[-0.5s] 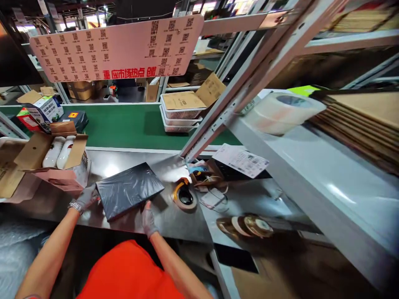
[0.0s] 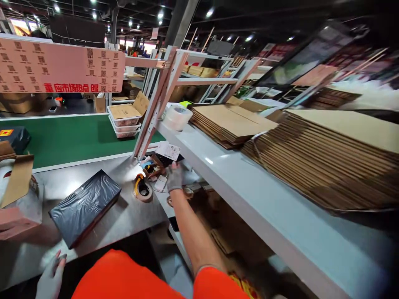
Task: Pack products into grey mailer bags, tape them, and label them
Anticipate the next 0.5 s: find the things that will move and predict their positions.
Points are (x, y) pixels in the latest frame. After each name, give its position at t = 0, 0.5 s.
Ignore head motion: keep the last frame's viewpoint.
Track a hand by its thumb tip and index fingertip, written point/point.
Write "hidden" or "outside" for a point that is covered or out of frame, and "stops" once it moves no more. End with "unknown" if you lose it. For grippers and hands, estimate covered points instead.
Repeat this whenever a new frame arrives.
white shipping label: (168, 150) (134, 175)
left hand: (62, 256)/(63, 252) (112, 214)/(111, 207)
right hand: (170, 161)/(167, 162) (134, 182)/(137, 187)

